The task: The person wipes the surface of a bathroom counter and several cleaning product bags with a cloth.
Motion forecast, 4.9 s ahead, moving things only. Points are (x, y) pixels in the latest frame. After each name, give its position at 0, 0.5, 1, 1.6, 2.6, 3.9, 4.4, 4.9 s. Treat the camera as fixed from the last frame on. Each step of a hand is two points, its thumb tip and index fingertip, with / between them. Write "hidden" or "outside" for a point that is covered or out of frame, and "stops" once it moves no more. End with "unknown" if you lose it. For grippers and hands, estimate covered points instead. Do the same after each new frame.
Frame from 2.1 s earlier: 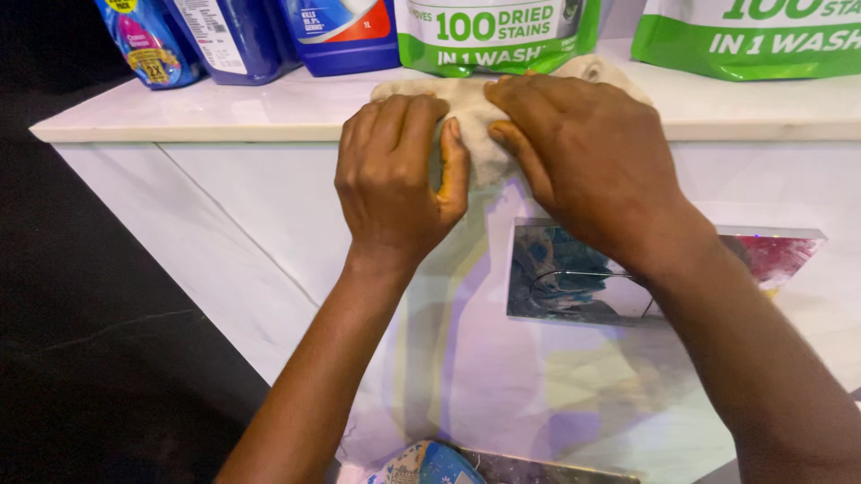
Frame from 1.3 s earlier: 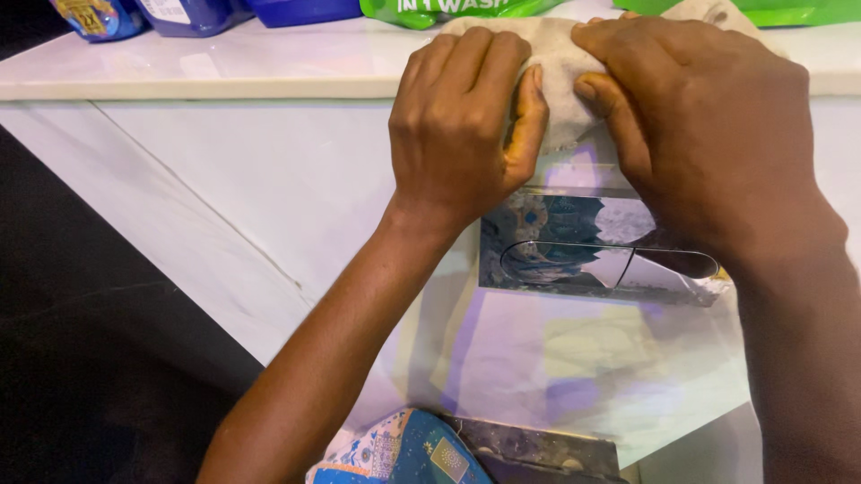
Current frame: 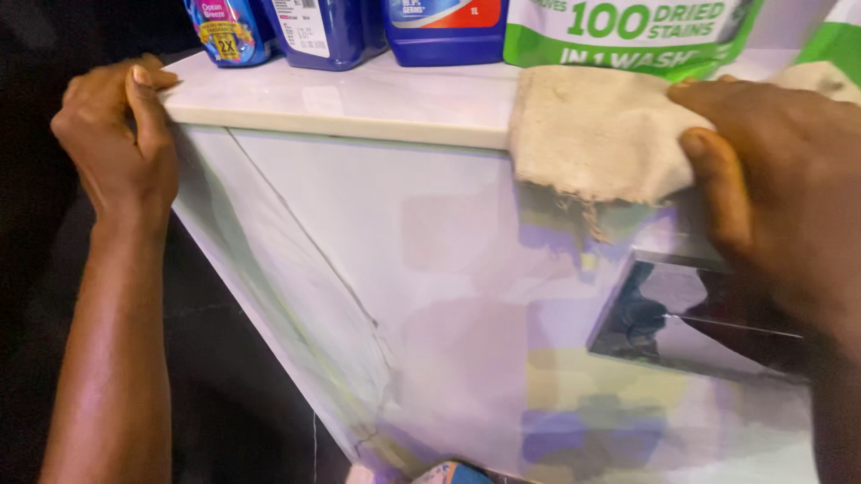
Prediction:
beige cleaning cloth: (626, 132) outside outside outside outside outside outside outside
left hand: (127, 96)/(160, 92) outside (67, 95)/(109, 89) (176, 237)/(193, 223) (118, 103)/(175, 132) (241, 37)/(267, 37) (527, 6)/outside (562, 64)/outside
right hand: (692, 130)/(687, 91) outside outside outside outside outside outside outside

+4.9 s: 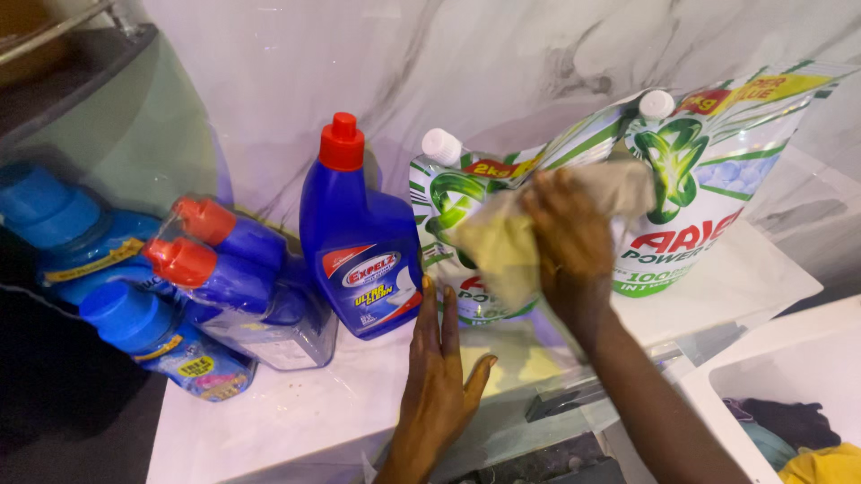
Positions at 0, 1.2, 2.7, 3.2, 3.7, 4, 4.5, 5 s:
beige cleaning cloth: (531, 218) (500, 213) (494, 230) (538, 202) (586, 181) (548, 252) (562, 231) (571, 192)
right hand: (542, 222)/(531, 192) (465, 262)/(479, 229) (474, 253)/(472, 243) (510, 227)/(512, 219) (567, 194)/(574, 184) (523, 274)/(526, 268) (540, 245)/(545, 234) (555, 210)/(554, 196)

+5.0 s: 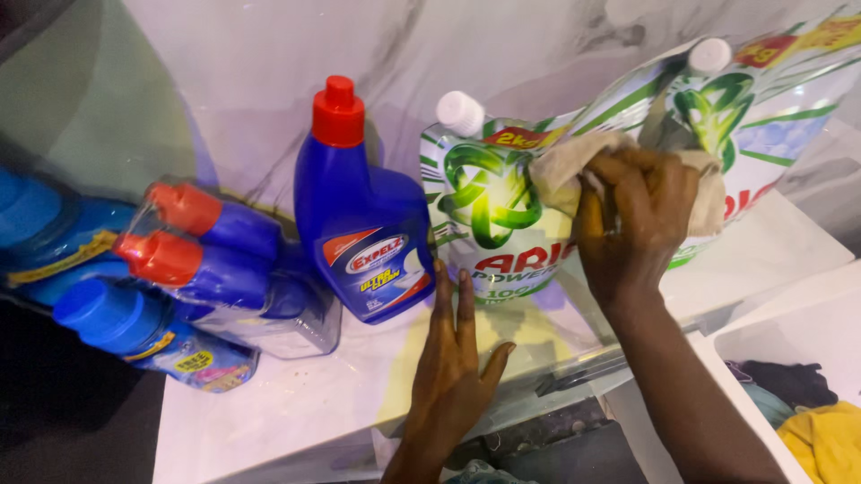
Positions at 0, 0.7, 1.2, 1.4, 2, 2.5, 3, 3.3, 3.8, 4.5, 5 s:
beige cleaning cloth: (612, 168) (593, 204) (544, 276) (538, 293) (584, 287) (611, 257) (633, 155) (580, 246) (557, 245) (533, 254) (500, 224)
left hand: (512, 345)/(459, 271) (510, 346)/(460, 273) (506, 348)/(461, 282) (504, 351)/(456, 283) (506, 350)/(456, 283) (522, 361)/(475, 289) (521, 353)/(474, 284) (518, 350)/(466, 281) (516, 352)/(470, 284) (522, 358)/(477, 291) (523, 363)/(473, 289)
right hand: (591, 188)/(593, 172) (577, 214)/(586, 204) (523, 302)/(523, 292) (512, 314)/(513, 299) (582, 295)/(589, 279) (606, 263)/(622, 247) (625, 184)/(636, 165) (560, 253)/(567, 237) (532, 260)/(533, 241) (500, 280)/(489, 266) (480, 250)/(466, 234)

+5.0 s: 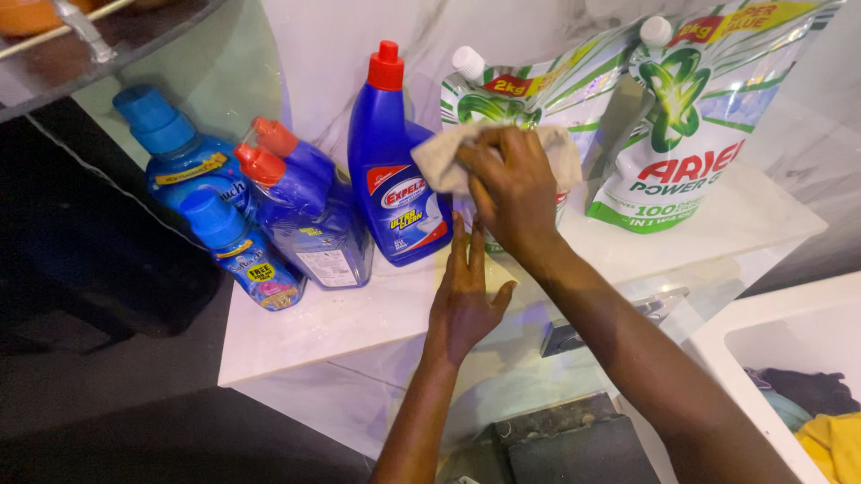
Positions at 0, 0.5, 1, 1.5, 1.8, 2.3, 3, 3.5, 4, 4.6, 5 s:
beige cleaning cloth: (487, 148) (478, 128) (511, 172) (588, 111) (595, 104) (595, 119) (536, 174) (510, 180) (425, 128) (404, 161) (416, 228)
left hand: (514, 286)/(472, 218) (513, 288)/(472, 219) (516, 287)/(474, 220) (516, 285)/(475, 217) (515, 284)/(474, 216) (515, 286)/(475, 216) (512, 292)/(478, 222) (511, 292)/(477, 234) (510, 287)/(474, 232) (505, 284)/(491, 250) (501, 286)/(498, 267)
right hand: (473, 172)/(461, 153) (462, 152)/(453, 131) (493, 201)/(485, 179) (568, 131)/(564, 109) (584, 122)/(580, 100) (577, 142)/(571, 103) (500, 208)/(495, 167) (480, 225)/(461, 181) (438, 169)/(402, 132) (398, 201)/(375, 180) (422, 250)/(399, 236)

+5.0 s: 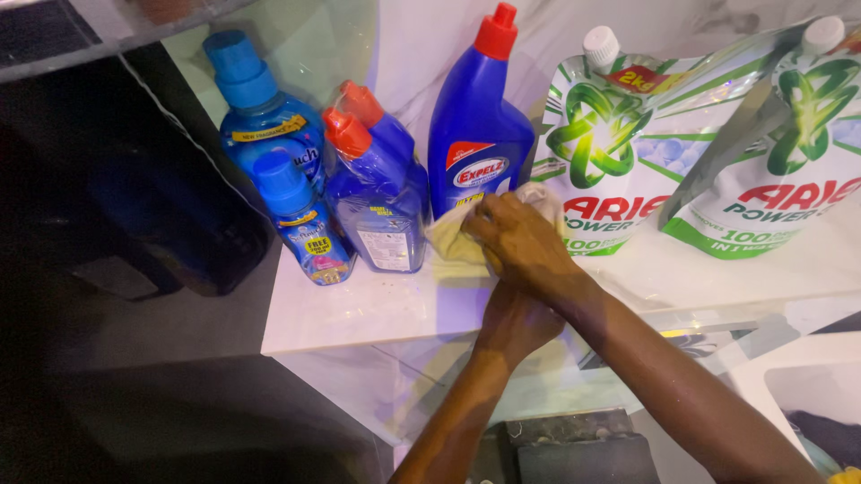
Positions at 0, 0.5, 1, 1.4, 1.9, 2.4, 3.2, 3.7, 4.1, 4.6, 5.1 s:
beige cleaning cloth: (484, 222) (611, 147) (616, 223) (616, 255) (683, 202) (648, 242) (589, 277) (504, 169) (572, 135) (569, 128) (579, 184)
left hand: (562, 296)/(561, 275) (580, 299)/(550, 217) (580, 299)/(557, 240) (585, 297)/(560, 219) (576, 300)/(551, 221) (579, 300)/(553, 222) (572, 293)/(556, 274) (494, 149)/(467, 142) (597, 169)/(627, 128) (585, 164)/(614, 125) (610, 230)/(647, 197)
right hand: (487, 246)/(466, 228) (599, 185)/(593, 160) (596, 248)/(588, 228) (611, 271)/(611, 248) (667, 213)/(688, 197) (656, 245)/(656, 230) (684, 235)/(648, 238) (675, 231)/(652, 237) (668, 232)/(653, 237) (665, 233)/(650, 241) (661, 233)/(668, 220)

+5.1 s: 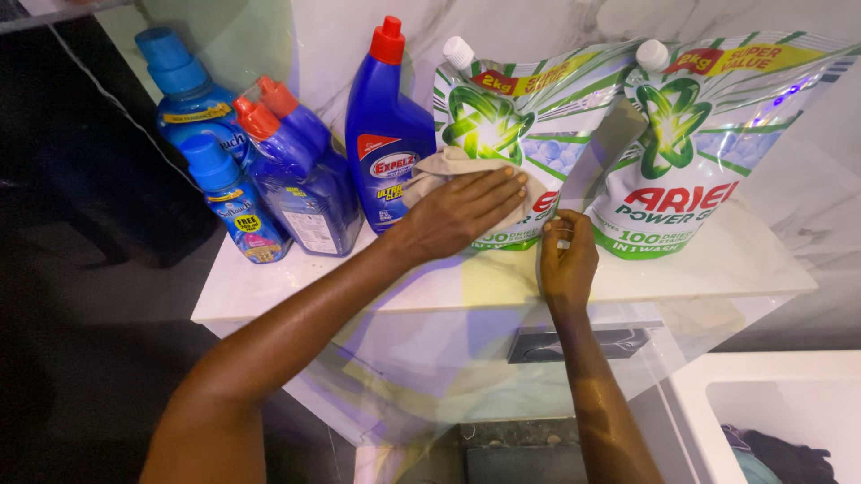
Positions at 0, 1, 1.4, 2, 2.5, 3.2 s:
beige cleaning cloth: (464, 175) (466, 159) (479, 167) (473, 118) (479, 158) (395, 129)
left hand: (492, 217)/(520, 189) (483, 189)/(517, 161) (532, 188)/(565, 151) (536, 116)/(578, 78) (533, 208)/(559, 148) (446, 143)/(468, 110)

